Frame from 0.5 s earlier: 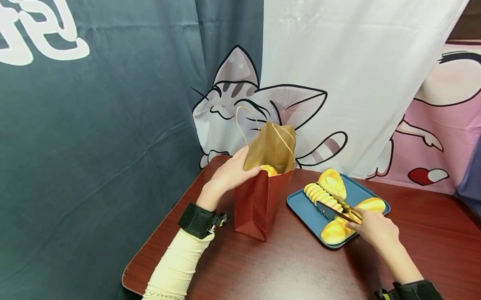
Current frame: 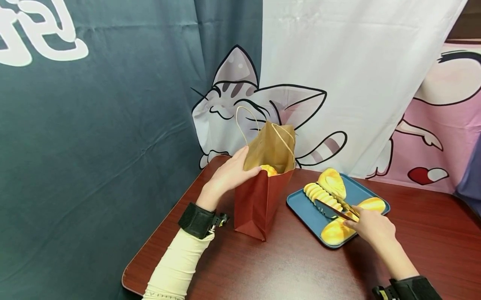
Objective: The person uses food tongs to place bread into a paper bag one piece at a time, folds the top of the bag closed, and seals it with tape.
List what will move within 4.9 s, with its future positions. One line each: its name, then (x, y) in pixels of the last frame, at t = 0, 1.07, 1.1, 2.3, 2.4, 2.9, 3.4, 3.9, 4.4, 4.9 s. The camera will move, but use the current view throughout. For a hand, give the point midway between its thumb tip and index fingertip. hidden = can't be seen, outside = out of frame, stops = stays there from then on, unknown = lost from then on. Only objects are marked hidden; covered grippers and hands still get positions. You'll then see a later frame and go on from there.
metal food tongs: (340, 209) (339, 208) (339, 208) (345, 205) (346, 203) (347, 196) (345, 188) (343, 176) (341, 164) (328, 150)
ridged spiral bread: (322, 199) (323, 198) (323, 197) (326, 188) (327, 187) (327, 178) (323, 167) (320, 152) (315, 135) (298, 116)
right hand: (342, 216) (345, 225) (345, 225) (349, 219) (349, 218) (350, 209) (347, 200) (347, 189) (343, 177) (328, 163)

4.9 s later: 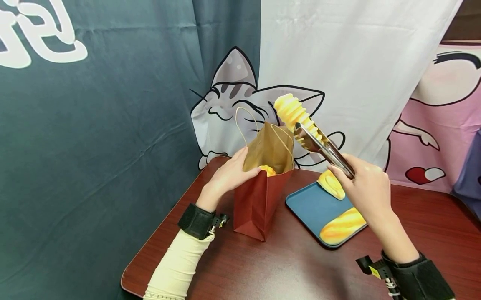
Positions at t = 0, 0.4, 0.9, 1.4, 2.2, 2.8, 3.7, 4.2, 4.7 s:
metal food tongs: (326, 150) (308, 152) (305, 159) (305, 163) (336, 163) (354, 183) (349, 193) (346, 198) (342, 195)
ridged spiral bread: (296, 117) (276, 122) (277, 136) (277, 146) (256, 162) stops
right hand: (326, 162) (310, 165) (308, 172) (307, 177) (339, 178) (357, 195) (353, 209) (351, 208) (347, 214)

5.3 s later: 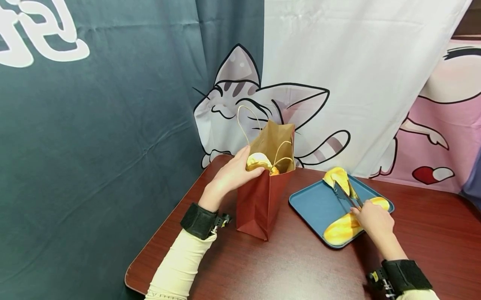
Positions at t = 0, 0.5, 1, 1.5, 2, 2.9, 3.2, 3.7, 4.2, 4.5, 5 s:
metal food tongs: (349, 196) (350, 196) (352, 195) (353, 194) (353, 189) (347, 177) (344, 171) (333, 161) (314, 159) (306, 161) (311, 162)
triangular pastry: (337, 180) (338, 179) (339, 177) (338, 174) (337, 169) (327, 151) (323, 141) (309, 129) (288, 126) (279, 129) (284, 131)
right hand: (354, 211) (355, 212) (358, 213) (359, 212) (358, 207) (352, 194) (349, 187) (337, 181) (318, 178) (310, 180) (315, 181)

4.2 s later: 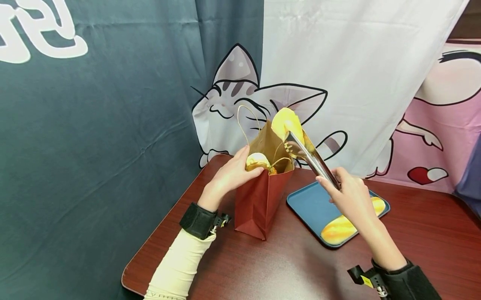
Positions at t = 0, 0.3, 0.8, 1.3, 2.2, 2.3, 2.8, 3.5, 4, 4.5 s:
metal food tongs: (313, 159) (305, 161) (310, 162) (309, 162) (330, 166) (336, 168) (360, 190) (388, 211) (394, 218) (390, 219)
triangular pastry: (288, 126) (279, 129) (283, 131) (282, 133) (267, 152) stops
right hand: (317, 178) (309, 180) (314, 181) (313, 182) (333, 185) (338, 187) (364, 208) (395, 227) (398, 236) (391, 238)

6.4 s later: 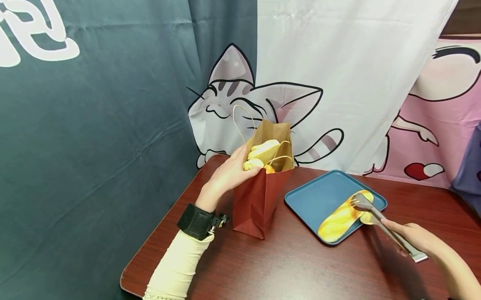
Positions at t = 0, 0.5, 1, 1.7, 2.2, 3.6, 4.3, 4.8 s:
metal food tongs: (376, 223) (369, 225) (374, 228) (373, 226) (373, 224) (371, 211) (369, 196) (366, 181)
long baguette loaf: (343, 215) (341, 213) (341, 213) (339, 210) (339, 208) (336, 192) (336, 175) (333, 158)

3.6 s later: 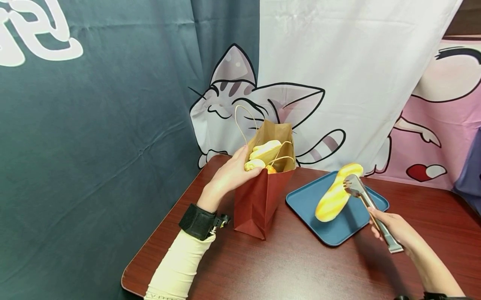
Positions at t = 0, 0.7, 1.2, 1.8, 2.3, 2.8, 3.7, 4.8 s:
metal food tongs: (373, 212) (371, 197) (368, 182) (351, 163) (340, 144) (333, 138) (305, 163) (296, 165)
long baguette loaf: (338, 193) (338, 176) (335, 159) (320, 140) (314, 117) (304, 107) (275, 144) (270, 152)
right hand: (363, 218) (361, 203) (358, 189) (338, 170) (328, 153) (320, 148) (295, 173) (286, 174)

